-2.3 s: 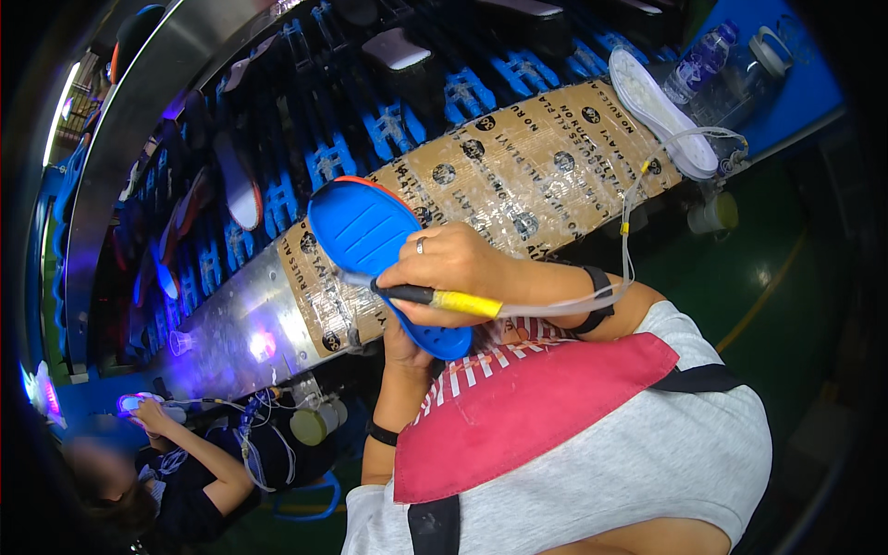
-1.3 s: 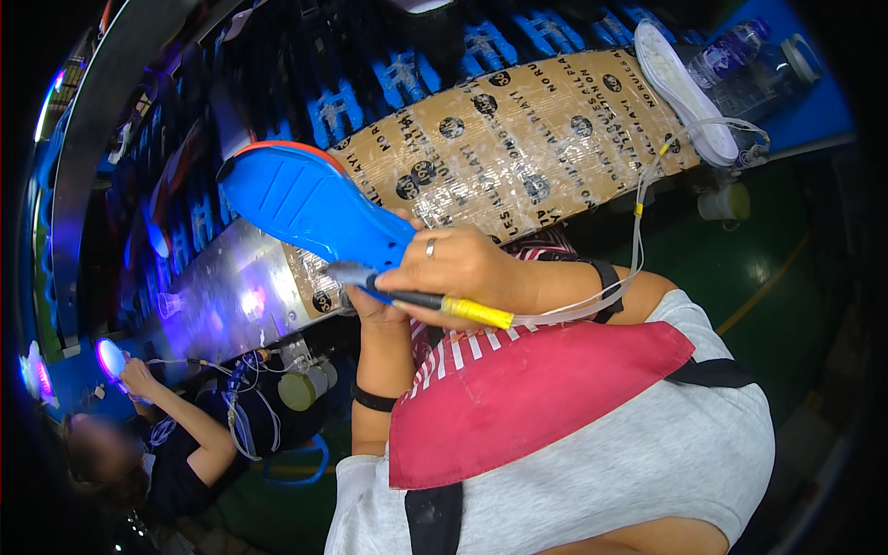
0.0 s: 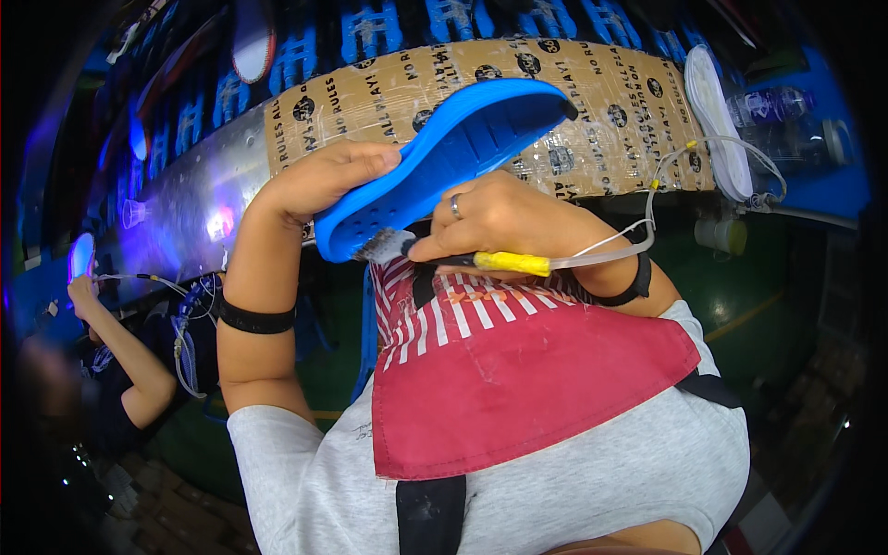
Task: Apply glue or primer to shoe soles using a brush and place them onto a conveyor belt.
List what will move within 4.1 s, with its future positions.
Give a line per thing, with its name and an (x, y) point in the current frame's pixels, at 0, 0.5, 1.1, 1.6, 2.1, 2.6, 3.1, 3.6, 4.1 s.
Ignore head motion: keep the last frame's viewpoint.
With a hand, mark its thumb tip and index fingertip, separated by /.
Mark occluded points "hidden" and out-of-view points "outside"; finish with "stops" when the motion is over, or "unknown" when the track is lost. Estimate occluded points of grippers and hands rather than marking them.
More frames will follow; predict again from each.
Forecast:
glue brush with yellow-taped handle: (465, 259) (475, 244) (515, 208) (515, 163) (427, 143) (396, 192) (427, 217) (441, 196) (446, 243)
blue shoe sole with orange trim: (437, 164) (419, 179) (363, 136) (351, 160) (382, 142) (353, 106) (303, 114) (272, 101) (346, 96)
left hand: (396, 154)/(415, 166) (385, 170)/(400, 183) (332, 144)/(363, 142) (300, 195)/(366, 160) (344, 180)/(384, 140) (316, 166)/(374, 117) (273, 164)/(336, 96) (244, 180)/(304, 89) (249, 174)/(339, 90)
right hand: (456, 258)/(423, 257) (471, 252)/(436, 245) (491, 226)/(472, 204) (497, 181)/(486, 150) (410, 135)/(413, 106) (378, 183)/(373, 153) (398, 244)/(380, 215) (416, 222)/(395, 182) (429, 269)/(404, 243)

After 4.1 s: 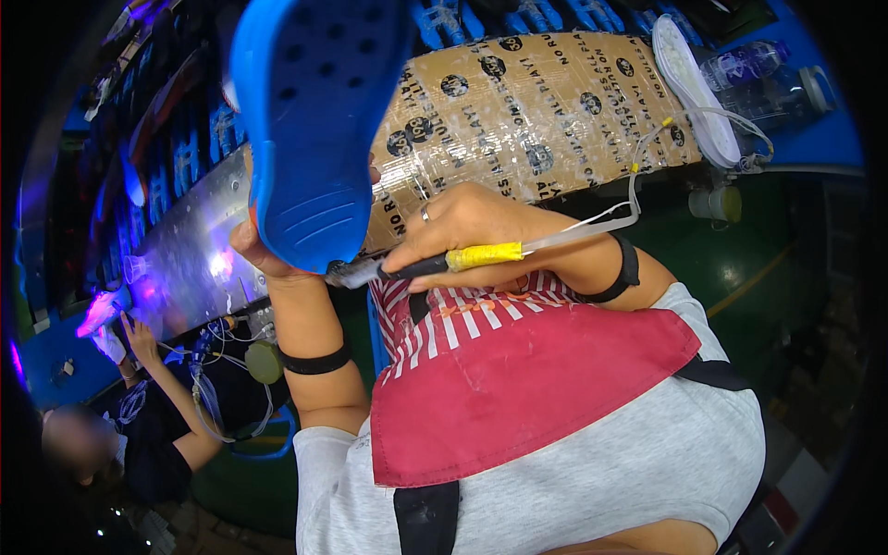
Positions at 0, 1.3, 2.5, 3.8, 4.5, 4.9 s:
glue brush with yellow-taped handle: (433, 265) (455, 189) (488, 148) (480, 58) (457, 34) (471, 35)
blue shoe sole with orange trim: (319, 132) (392, 182) hidden hidden hidden hidden
left hand: (239, 229)/(310, 130) (317, 195)/(373, 169) unknown
right hand: (420, 292)/(393, 271) (432, 211)/(421, 191) (470, 164)/(461, 138) (460, 68)/(455, 47) (439, 45)/(431, 24) (450, 44)/(444, 27)

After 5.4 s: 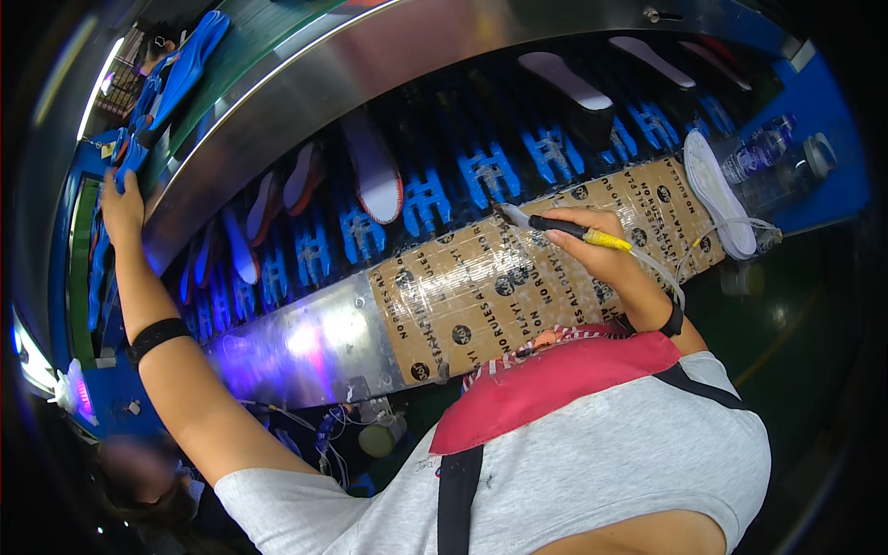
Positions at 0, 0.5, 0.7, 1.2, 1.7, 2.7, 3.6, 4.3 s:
glue brush with yellow-taped handle: (562, 228) (567, 228) (565, 234) (576, 239) (573, 254) (499, 325) (508, 354) (510, 355)
blue shoe sole with orange trim: (128, 160) (113, 220) (128, 262) (184, 271) (416, 269) (413, 270) (380, 264) (474, 288)
left hand: (120, 166)/(93, 171) (90, 278)/(77, 290) (120, 372)/(114, 367) (204, 339)/(199, 251) (404, 303)/(453, 272) (417, 304)/(451, 277) (368, 316)/(418, 267) (445, 287)/(461, 289)
right hand: (552, 238)/(547, 218) (554, 235)/(548, 216) (535, 234)/(530, 209) (561, 248)/(557, 224) (552, 267)/(541, 247) (480, 343)/(467, 325) (501, 378)/(480, 364) (505, 366)/(482, 363)

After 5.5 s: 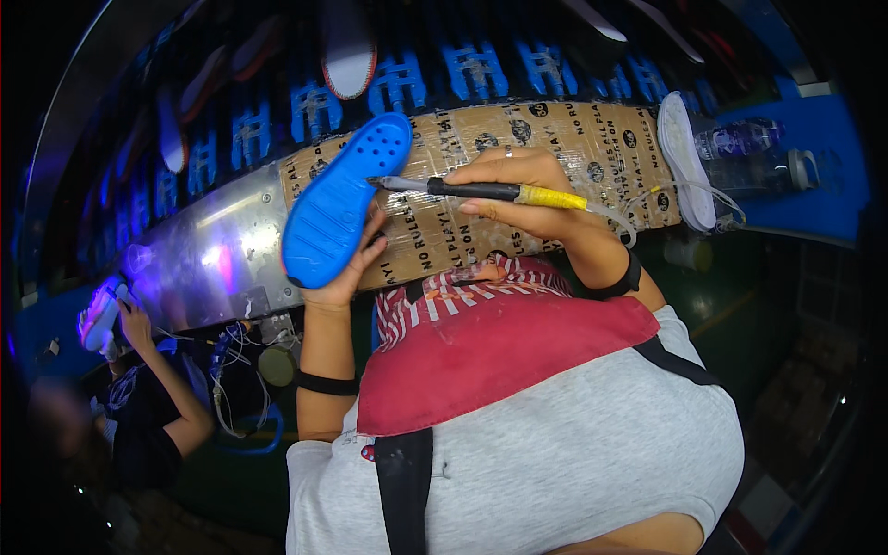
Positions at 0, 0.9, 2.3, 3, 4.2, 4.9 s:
glue brush with yellow-taped handle: (483, 191) (372, 210) (414, 263) (423, 277) (433, 268) (464, 188)
blue shoe sole with orange trim: (340, 201) (373, 140) (263, 143) (344, 134) (356, 193) (332, 192)
left hand: (296, 225)/(345, 193) (335, 211)/(376, 170) (243, 231)/(288, 141) (245, 198)/(304, 142) (283, 194)/(332, 175) (293, 253)/(322, 189)
right hand: (464, 211)/(450, 181) (374, 207)/(365, 185) (395, 280)/(376, 254) (403, 285)/(373, 277) (417, 287)/(396, 274) (443, 206)/(433, 177)

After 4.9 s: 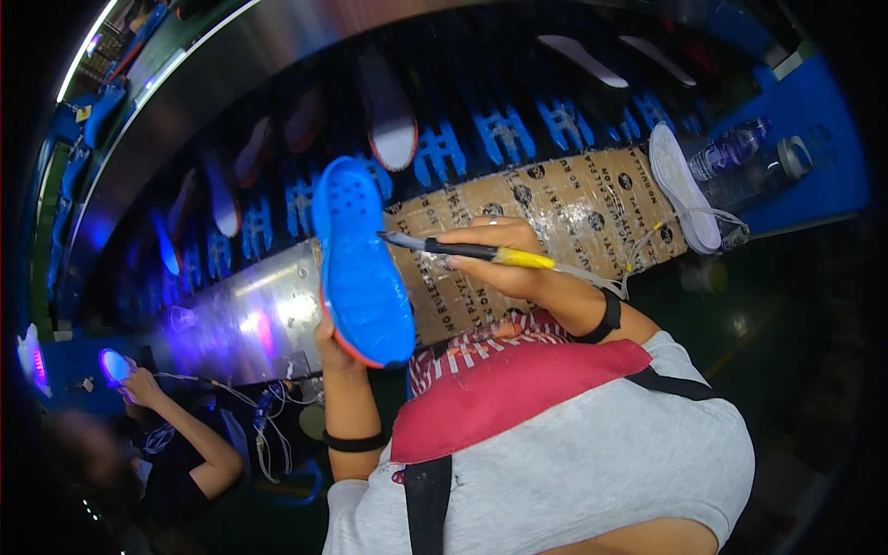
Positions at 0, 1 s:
glue brush with yellow-taped handle: (469, 251) (507, 222)
blue shoe sole with orange trim: (361, 264) (134, 70)
left hand: (330, 313)/(353, 262) (121, 97)/(75, 138)
right hand: (453, 268)/(442, 245) (493, 232)/(487, 211)

